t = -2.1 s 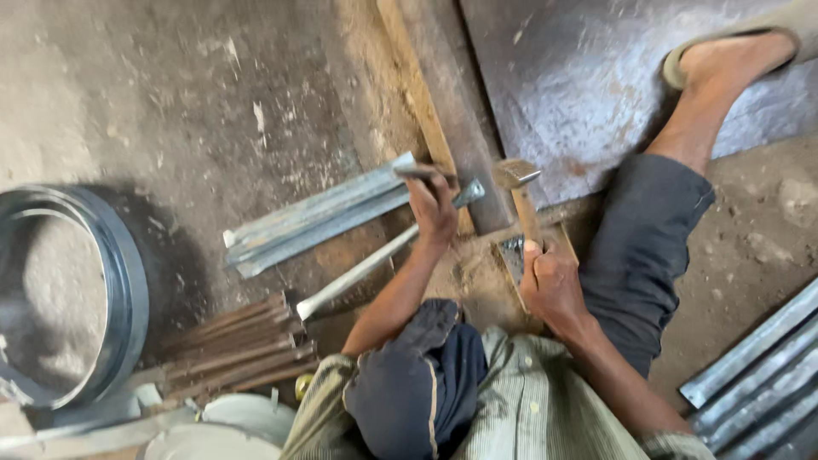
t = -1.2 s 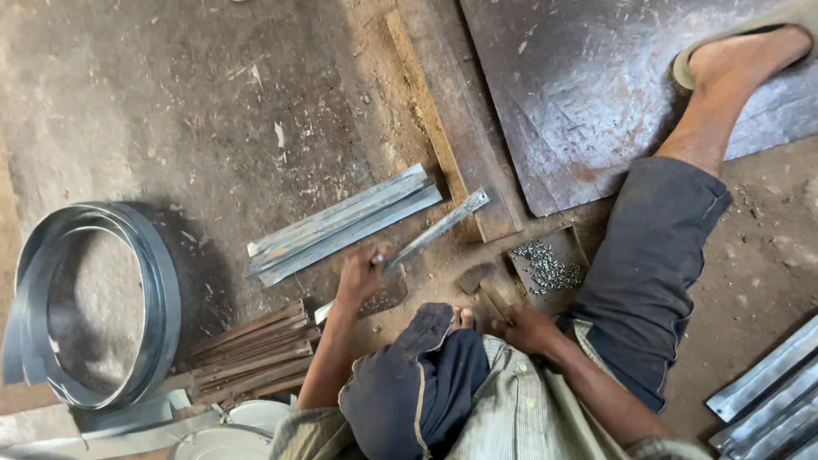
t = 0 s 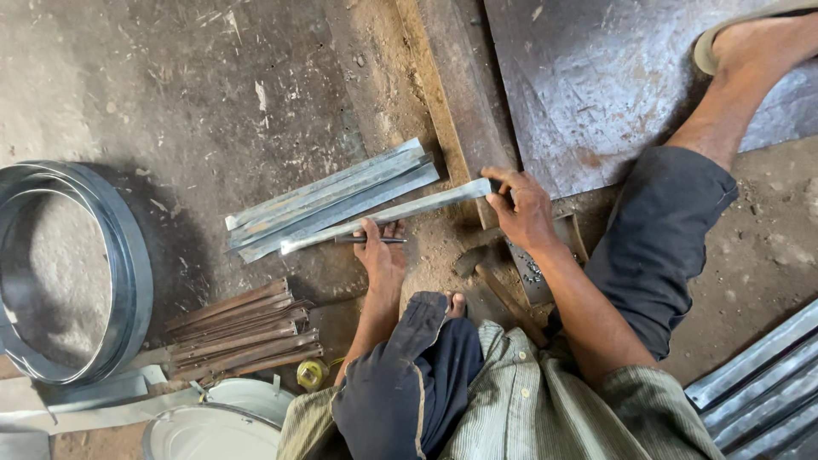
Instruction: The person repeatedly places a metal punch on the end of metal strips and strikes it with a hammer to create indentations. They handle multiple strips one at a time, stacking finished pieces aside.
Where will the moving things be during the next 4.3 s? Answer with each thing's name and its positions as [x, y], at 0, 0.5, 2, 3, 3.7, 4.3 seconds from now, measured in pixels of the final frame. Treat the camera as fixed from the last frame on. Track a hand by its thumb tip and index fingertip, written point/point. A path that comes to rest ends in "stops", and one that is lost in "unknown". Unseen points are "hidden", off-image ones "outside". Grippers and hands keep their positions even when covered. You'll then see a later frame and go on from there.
hammer with wooden handle: [498, 290] [498, 290] [754, 307] [558, 202] [511, 212] [488, 279]
dark metal punch: [371, 240] [397, 225] [486, 174] [484, 176] [422, 164] [379, 209]
left hand: [362, 215]/[367, 216] [408, 225]/[412, 223] [478, 185]/[482, 170] [484, 181]/[480, 171] [429, 168]/[424, 160] [379, 205]/[381, 189]
right hand: [490, 198]/[487, 170] [489, 194]/[487, 174] [626, 290]/[608, 286] [557, 249]/[562, 270] [525, 254]/[533, 272] [494, 311]/[506, 327]

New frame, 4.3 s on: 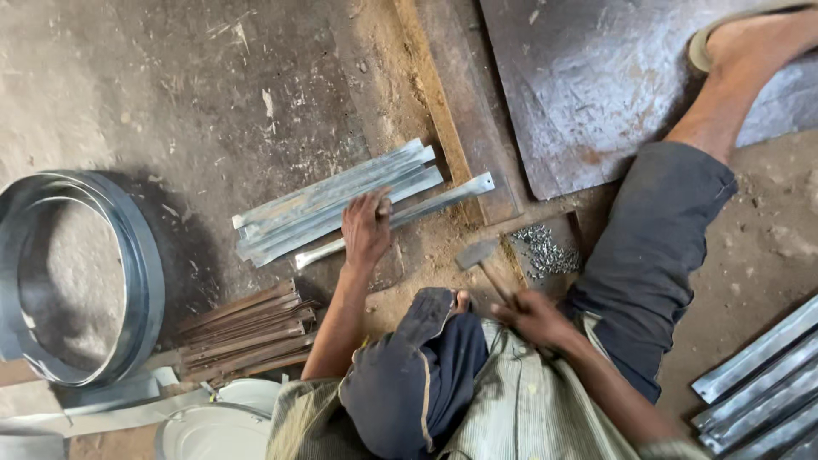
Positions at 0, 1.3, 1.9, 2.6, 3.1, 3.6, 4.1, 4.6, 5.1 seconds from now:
hammer with wooden handle: [493, 277] [496, 283] [496, 283] [496, 283] [496, 283] [499, 277] [570, 207] [544, 183] [550, 193]
dark metal punch: [385, 210] [378, 211] [412, 199] [401, 180] [461, 174] [475, 176] [490, 174] [492, 164] [488, 171]
galvanized metal strip: hidden [342, 218] [390, 220] [392, 221] [393, 220] [391, 221] [386, 222] [387, 216] [386, 223]
left hand: [385, 206]/[386, 189] [376, 197]/[378, 196] [415, 204]/[416, 195] [424, 179]/[422, 180] [477, 179]/[472, 170] [481, 184]/[480, 170] [487, 181]/[487, 164] [486, 176]/[490, 162] [485, 181]/[481, 171]
right hand: [500, 309]/[512, 324] [733, 191]/[757, 177] [498, 197]/[499, 170] [495, 197]/[493, 171] [506, 205]/[510, 181] [515, 308]/[527, 314] [570, 241]/[580, 248] [576, 241]/[590, 254] [558, 238]/[561, 253]

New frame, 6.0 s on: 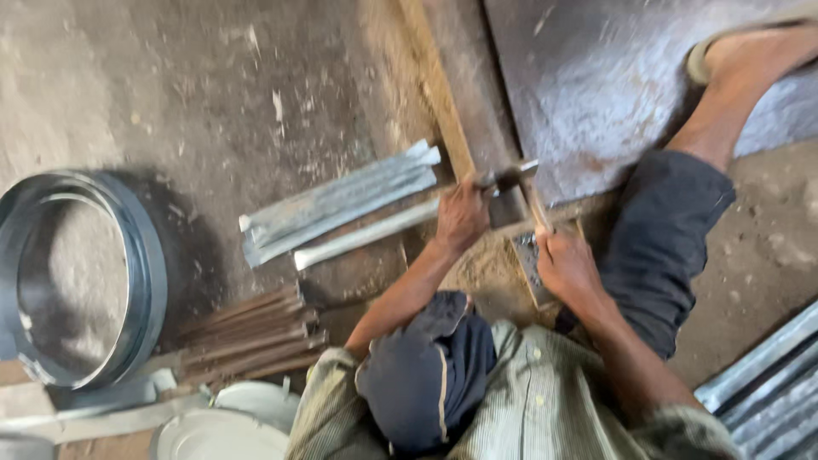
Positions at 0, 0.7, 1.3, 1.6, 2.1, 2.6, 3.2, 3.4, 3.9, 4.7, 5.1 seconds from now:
hammer with wooden handle: [533, 202] [532, 272] [503, 284] [503, 284] [503, 284] [503, 284] [503, 284] [503, 284] [540, 244] [554, 194] [562, 207]
dark metal punch: [486, 187] [356, 191] [320, 223] [334, 245] [381, 250] [397, 223] [472, 182] [470, 179] [488, 186] [499, 178] [488, 187]
galvanized metal strip: [396, 224] [397, 221] [272, 167] [359, 218] [394, 221] stops
left hand: [487, 186]/[480, 177] [368, 184]/[374, 184] [326, 208]/[328, 208] [324, 222]/[329, 220] [365, 230]/[377, 235] [416, 216]/[416, 214] [487, 189]/[481, 177] [485, 186]/[477, 174] [490, 194]/[491, 180] [495, 189]/[499, 168] [491, 191]/[489, 177]
right hand: [538, 241]/[545, 252] [532, 314]/[551, 335] [510, 234]/[514, 223] [490, 196]/[494, 180] [497, 204]/[493, 176] [496, 202]/[495, 179] [507, 205]/[513, 178] [516, 251]/[531, 248] [561, 291]/[574, 311] [589, 238]/[606, 258] [573, 245]/[582, 260]

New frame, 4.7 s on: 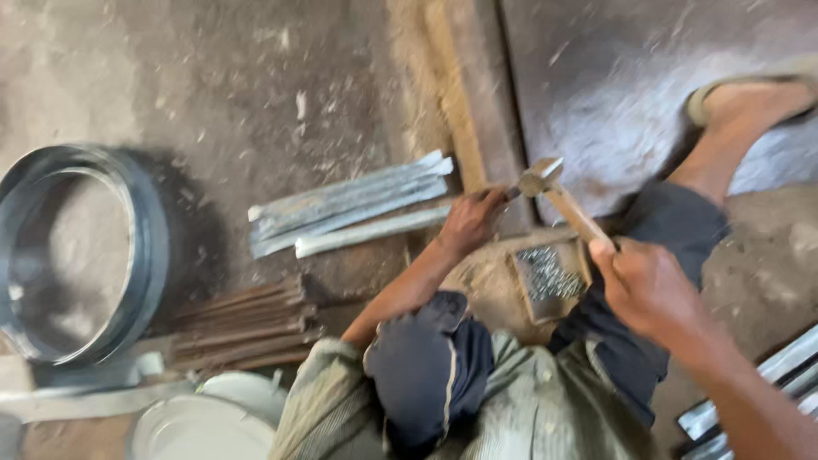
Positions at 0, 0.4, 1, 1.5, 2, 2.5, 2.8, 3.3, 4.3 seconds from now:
hammer with wooden handle: [566, 207] [569, 224] [544, 223] [541, 223] [492, 298] [503, 297] stops
dark metal punch: [509, 194] [498, 202] [472, 195] [449, 173] [399, 228] [407, 188] [393, 228] [392, 228] [431, 218]
galvanized metal strip: [401, 224] [402, 225] [406, 223] [407, 224] [406, 227] [530, 131] hidden hidden hidden
galvanized metal strip: hidden hidden hidden hidden hidden [360, 216] [360, 216] [370, 216] [415, 223]
left hand: [504, 204]/[510, 185] [500, 206]/[499, 192] [482, 197]/[478, 192] [450, 174]/[448, 171] [399, 229]/[404, 217] [429, 172]/[440, 176] [390, 213]/[394, 199] [389, 214]/[392, 203] [435, 212]/[432, 206]
right hand: [596, 251]/[610, 273] [576, 262]/[583, 278] [545, 268]/[548, 285] [551, 266]/[561, 283] [501, 318]/[503, 300] [557, 263]/[549, 258] [709, 53]/[720, 55] [660, 234]/[673, 223] [506, 218]/[507, 196]

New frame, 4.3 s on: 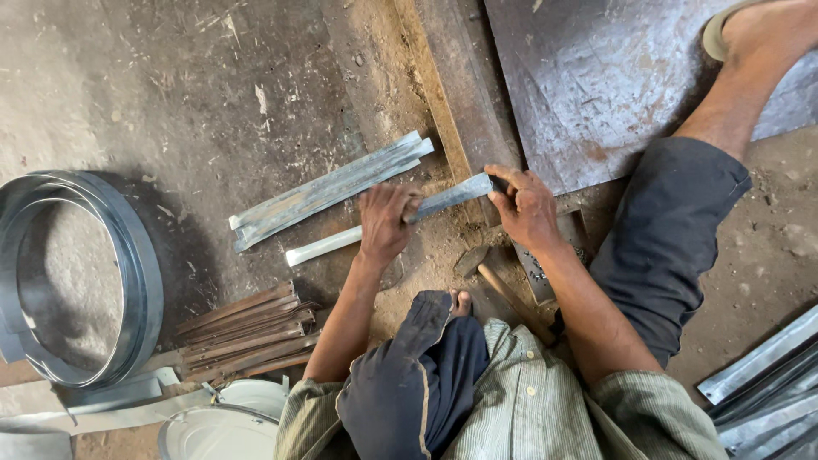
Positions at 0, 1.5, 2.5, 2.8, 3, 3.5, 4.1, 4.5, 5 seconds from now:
hammer with wooden handle: [496, 284] [526, 273] [677, 238] [574, 190] [518, 202] [535, 204] [537, 206] [525, 273] [501, 279]
dark metal punch: [412, 208] [485, 172] [492, 173] [485, 170] [486, 175] [481, 185] [431, 153] [367, 197] [290, 223]
galvanized metal strip: [390, 221] [384, 225] [382, 230] [385, 230] [386, 227] [386, 228] [387, 224] [391, 220] [261, 188]
left hand: [415, 201]/[411, 195] [482, 184]/[484, 169] [489, 179]/[488, 164] [485, 179]/[481, 160] [480, 184]/[480, 171] [481, 192]/[482, 174] [437, 154]/[437, 146] [373, 188]/[381, 185] [308, 204]/[310, 198]
right hand: [494, 197]/[493, 173] [542, 307]/[554, 315] [606, 258]/[605, 270] [581, 235]/[588, 248] [534, 250]/[544, 267] [540, 244]/[546, 264] [541, 243]/[546, 253] [524, 312]/[537, 330] [513, 228]/[519, 209]

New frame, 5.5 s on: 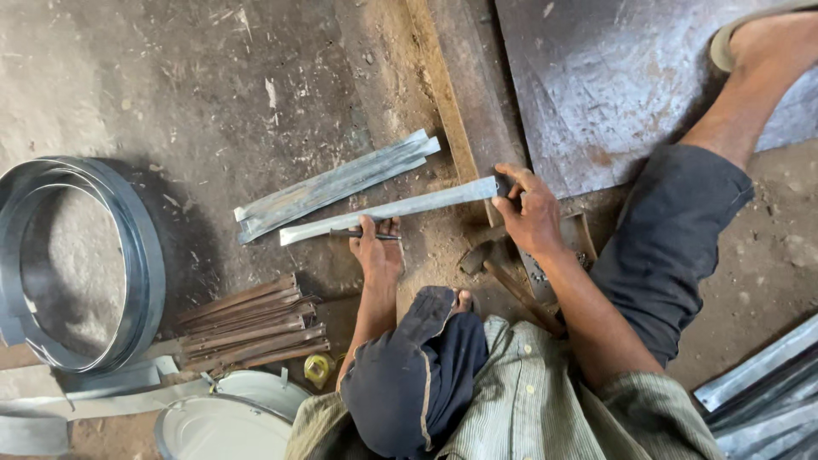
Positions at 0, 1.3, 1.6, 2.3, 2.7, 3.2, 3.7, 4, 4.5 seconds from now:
hammer with wooden handle: [502, 279] [499, 273] [529, 274] [692, 270] [589, 225] [526, 205] [534, 201] [539, 199] [525, 210]
dark metal punch: [364, 235] [468, 175] [483, 176] [499, 177] [501, 174] [498, 181] [490, 183] [457, 178] [429, 153]
left hand: [363, 212]/[366, 212] [486, 182]/[481, 172] [490, 185]/[489, 172] [493, 188]/[494, 170] [497, 181]/[496, 169] [490, 187]/[488, 176] [491, 190]/[486, 174] [477, 176]/[470, 170] [438, 152]/[434, 146]
right hand: [497, 203]/[501, 170] [510, 288]/[524, 283] [542, 307]/[560, 325] [602, 260]/[598, 276] [594, 256]/[600, 279] [531, 248]/[538, 267] [536, 245]/[545, 261] stops

